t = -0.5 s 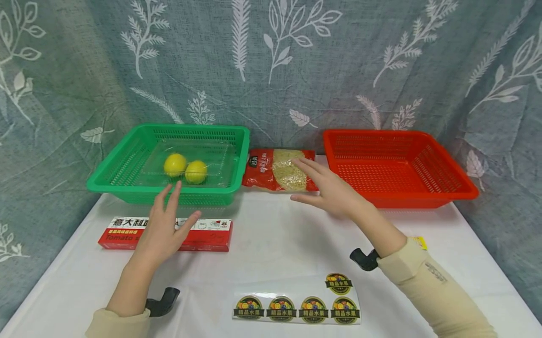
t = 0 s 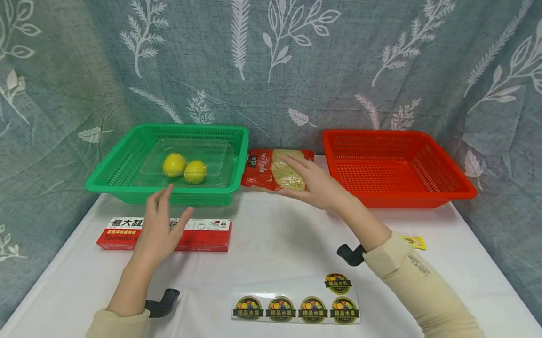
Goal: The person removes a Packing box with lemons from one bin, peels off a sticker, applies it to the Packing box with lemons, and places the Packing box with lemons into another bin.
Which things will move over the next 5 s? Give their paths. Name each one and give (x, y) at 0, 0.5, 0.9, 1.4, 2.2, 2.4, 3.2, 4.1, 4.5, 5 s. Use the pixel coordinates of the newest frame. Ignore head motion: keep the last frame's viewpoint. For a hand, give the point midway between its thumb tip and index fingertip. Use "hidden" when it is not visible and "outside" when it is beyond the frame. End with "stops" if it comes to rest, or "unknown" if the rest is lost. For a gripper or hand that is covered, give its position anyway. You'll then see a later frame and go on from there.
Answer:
left hand: (174, 195) (170, 197) (170, 197) (168, 196) (163, 191) stops
right hand: (269, 174) (258, 171) (249, 169) (241, 166) (232, 167) (229, 168) (221, 172) (210, 173) (205, 170) (195, 168)

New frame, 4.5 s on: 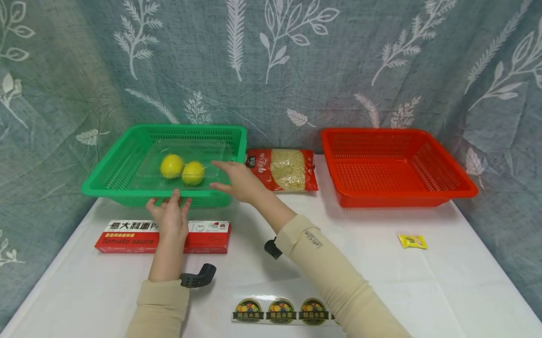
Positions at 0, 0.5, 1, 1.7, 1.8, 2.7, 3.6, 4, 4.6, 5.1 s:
right hand: (202, 174) (192, 172) (192, 168) (195, 167) (195, 167) (192, 165) (195, 165) (195, 163) (197, 158) (202, 153)

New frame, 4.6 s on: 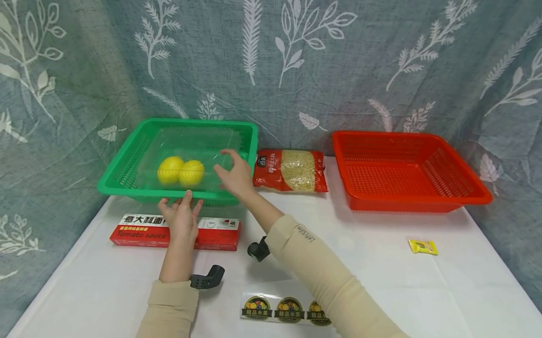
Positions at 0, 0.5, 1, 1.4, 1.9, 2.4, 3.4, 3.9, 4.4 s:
clear plastic box with lemons: (189, 159) (192, 155) (195, 151) (199, 151) (206, 153) (219, 155) (262, 166) (278, 173) (289, 186)
right hand: (210, 158) (215, 154) (221, 149) (228, 148) (240, 149) (256, 151) (299, 165) (315, 173) (328, 187)

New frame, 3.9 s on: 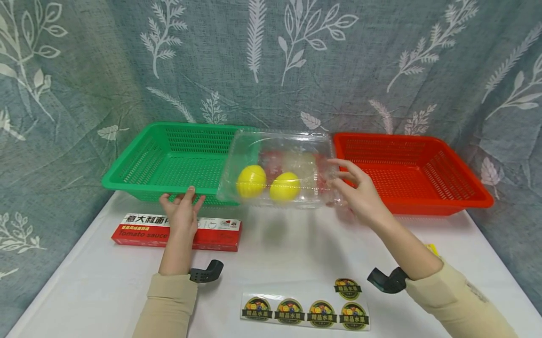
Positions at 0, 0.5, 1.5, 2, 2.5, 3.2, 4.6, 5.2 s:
clear plastic box with lemons: (280, 170) (291, 183) (298, 211) (296, 217) (296, 222) stops
right hand: (317, 170) (330, 184) (336, 216) (334, 221) (333, 225) (333, 226) (332, 226) (347, 227)

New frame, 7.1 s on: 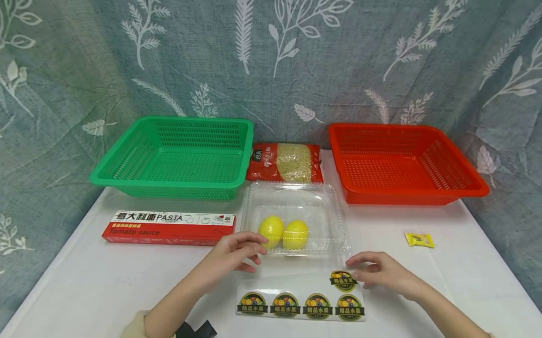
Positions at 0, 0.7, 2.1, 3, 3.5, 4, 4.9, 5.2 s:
round black and gold fruit sticker: (343, 281) (343, 281) (344, 280) (343, 278) (351, 267) (356, 266) (353, 265) (347, 262)
left hand: (254, 242) (290, 272) (311, 271) (308, 271) (306, 271) (301, 275) (300, 270) (301, 263)
right hand: (336, 266) (332, 273) (329, 270) (333, 265) (343, 255) (346, 253) (340, 250) (335, 247)

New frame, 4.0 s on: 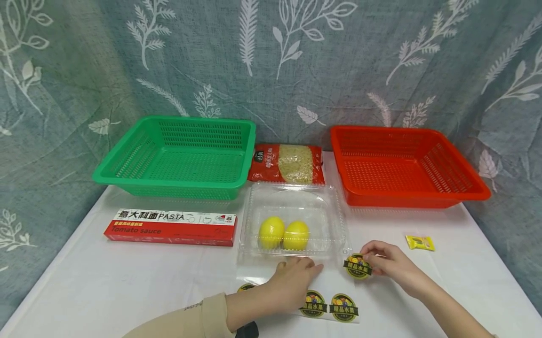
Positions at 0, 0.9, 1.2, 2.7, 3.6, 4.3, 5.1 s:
round black and gold fruit sticker: (357, 267) (354, 266) (348, 262) (319, 246) (308, 221) (296, 208) (293, 209)
left hand: (302, 275) (301, 270) (302, 263) (295, 244) (285, 222) (274, 208) (272, 208)
right hand: (348, 253) (341, 251) (336, 248) (316, 240) (308, 219) (295, 207) (290, 208)

